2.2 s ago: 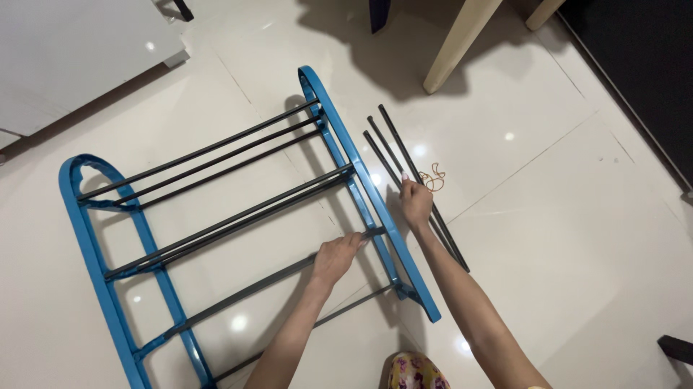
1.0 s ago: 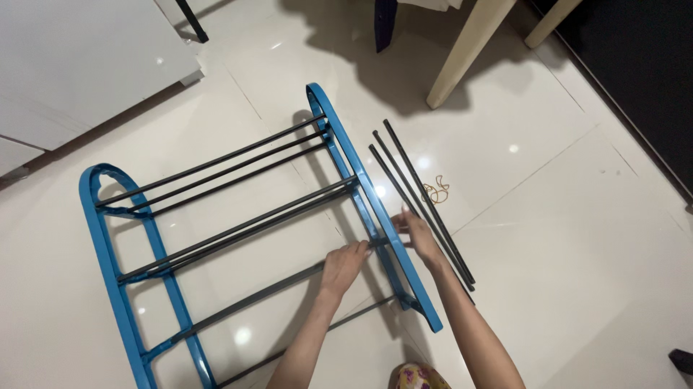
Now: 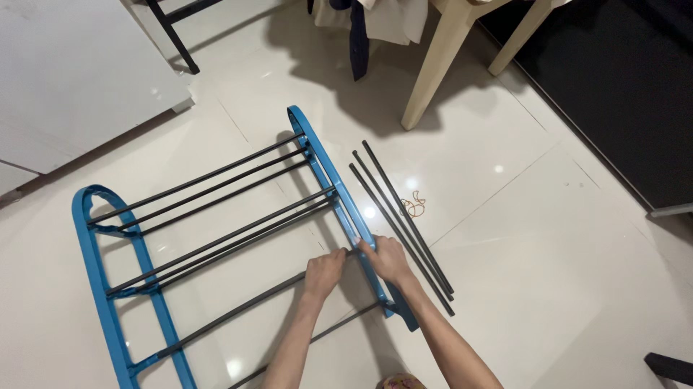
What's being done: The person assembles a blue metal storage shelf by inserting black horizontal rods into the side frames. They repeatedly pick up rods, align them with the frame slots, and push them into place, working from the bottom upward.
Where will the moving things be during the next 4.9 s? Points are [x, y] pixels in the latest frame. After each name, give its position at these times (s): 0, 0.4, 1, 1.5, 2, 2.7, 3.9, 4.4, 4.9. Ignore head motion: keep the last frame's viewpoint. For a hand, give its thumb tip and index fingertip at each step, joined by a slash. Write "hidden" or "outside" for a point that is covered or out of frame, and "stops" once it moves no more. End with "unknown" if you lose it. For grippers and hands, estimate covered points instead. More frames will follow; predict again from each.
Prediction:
blue shelf rack with black rods: [238, 259] [239, 261] [243, 261] [247, 253] [247, 253] [247, 253] [247, 253] [247, 253] [253, 258]
black rod: [408, 216] [408, 216] [408, 216] [408, 216] [408, 219] [384, 188] [293, 290] [309, 289] [297, 304]
left hand: [341, 260]/[341, 259] [343, 255]/[343, 255] [375, 258]/[366, 234] [422, 251]/[413, 235] [423, 256]/[417, 237] [411, 221]/[404, 206] [159, 318]/[161, 311] [175, 349]/[175, 351] [157, 372]/[136, 357]
right hand: [357, 240]/[367, 252] [356, 239]/[369, 249] [380, 279]/[383, 263] [436, 275]/[436, 262] [436, 270]/[441, 257] [439, 253]/[442, 246] [367, 270]/[379, 273] [323, 286]/[333, 280] [259, 325]/[257, 318]

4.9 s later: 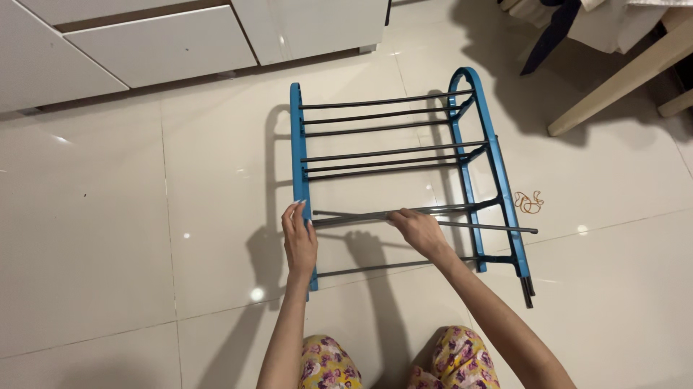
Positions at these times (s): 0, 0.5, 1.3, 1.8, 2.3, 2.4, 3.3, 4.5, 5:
black rod: [424, 221] [419, 221] [416, 216] [416, 214] [416, 217] [416, 216] [412, 214] [413, 209] [412, 208]
left hand: [309, 221]/[302, 202] [308, 228]/[295, 201] [311, 235]/[297, 203] [310, 237]/[296, 204] [311, 237]/[297, 204] [312, 236]/[297, 204] [313, 226]/[304, 216] [314, 232]/[306, 213] [361, 226]/[367, 204]
right hand: [393, 222]/[391, 217] [380, 223]/[386, 219] [383, 220]/[392, 218] [382, 219]/[389, 217] [381, 220]/[389, 219] [383, 219]/[389, 218] [356, 222]/[364, 217] [345, 223]/[353, 219] [429, 209]/[437, 191]

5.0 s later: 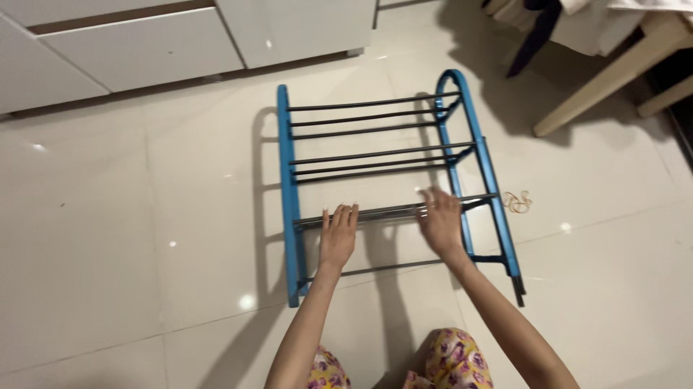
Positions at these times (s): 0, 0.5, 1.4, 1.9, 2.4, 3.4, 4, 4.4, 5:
blue shelf rack with black rods: [384, 178] [371, 184] stops
black rod: [398, 209] [381, 210] [377, 209] [371, 212] [368, 212] [367, 214] stops
left hand: [348, 227]/[354, 205] [462, 204]/[471, 192] [466, 194]/[476, 192] [459, 201]/[462, 201] [448, 207]/[456, 203] [436, 207]/[437, 196] [432, 202]/[433, 205] [429, 206]/[431, 208] [430, 207]/[436, 205]
right hand: [415, 209]/[423, 191] [480, 205]/[492, 188] [485, 204]/[491, 182] [483, 204]/[489, 182] [479, 199]/[485, 178] [477, 191]/[481, 196] [471, 194]/[477, 202] [477, 185]/[478, 201] [469, 191]/[474, 200]

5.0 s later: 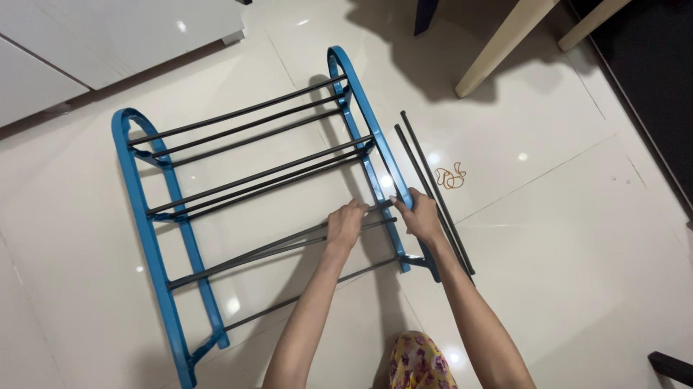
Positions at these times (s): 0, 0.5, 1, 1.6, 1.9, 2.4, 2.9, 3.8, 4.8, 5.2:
blue shelf rack with black rods: [273, 212] [255, 188] [262, 178] [262, 174] [263, 174] [251, 182] [247, 191] [247, 202] [267, 229] [269, 230]
black rod: [284, 242] [255, 227] [266, 218] [265, 217] [265, 219] [249, 229] [247, 235] [248, 242] [276, 259] [277, 261]
left hand: [358, 215]/[366, 211] [346, 218]/[349, 221] [354, 222]/[354, 222] [354, 217]/[355, 222] [354, 218]/[355, 223] [351, 217]/[352, 220] [360, 219]/[359, 217] [360, 219]/[358, 221] [363, 234]/[376, 222] [365, 234]/[381, 223]
right hand: [392, 197]/[400, 204] [388, 211]/[387, 215] [386, 217]/[384, 217] [386, 213]/[386, 216] [387, 212]/[387, 215] [387, 211]/[387, 213] [387, 212]/[385, 211] [386, 210]/[386, 208] [390, 223]/[398, 206] [392, 223]/[400, 211]

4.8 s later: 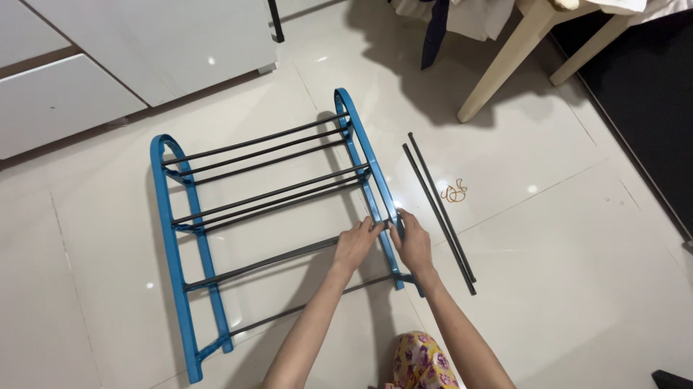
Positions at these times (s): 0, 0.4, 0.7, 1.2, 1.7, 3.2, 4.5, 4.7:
left hand: [368, 236]/[380, 225] [369, 236]/[384, 226] [387, 232]/[387, 224] [390, 231]/[390, 224] [385, 233]/[387, 217] [380, 228]/[392, 221] stops
right hand: [391, 224]/[399, 209] [393, 224]/[401, 214] [393, 223]/[401, 215] [401, 219]/[401, 215] [402, 218]/[401, 213] stops

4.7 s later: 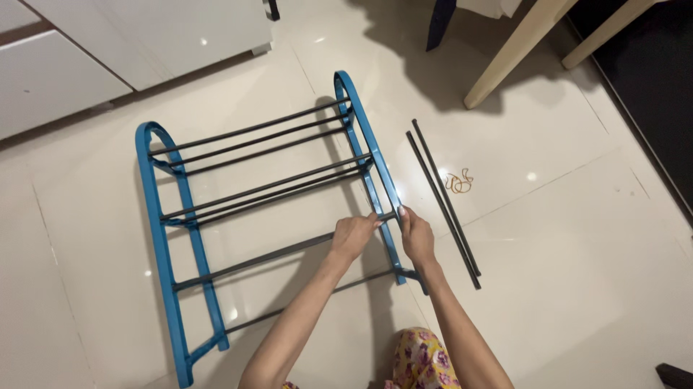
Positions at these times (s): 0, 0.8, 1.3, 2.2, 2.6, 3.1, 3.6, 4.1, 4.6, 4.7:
blue shelf rack with black rods: [276, 218] [259, 210] [257, 177] [266, 177] [271, 177] [267, 177] [266, 175] [260, 179] [260, 183] [256, 183]
black rod: [286, 250] [261, 244] [267, 206] stops
left hand: [380, 222]/[370, 221] [283, 229]/[285, 222] [344, 259]/[353, 249] [346, 231]/[348, 225] [345, 231]/[347, 229] [341, 226]/[340, 229] [345, 227]/[345, 230] [344, 226]/[343, 231] stops
right hand: [403, 206]/[397, 205] [386, 230]/[393, 217] [383, 230]/[384, 227] [387, 235]/[386, 233] stops

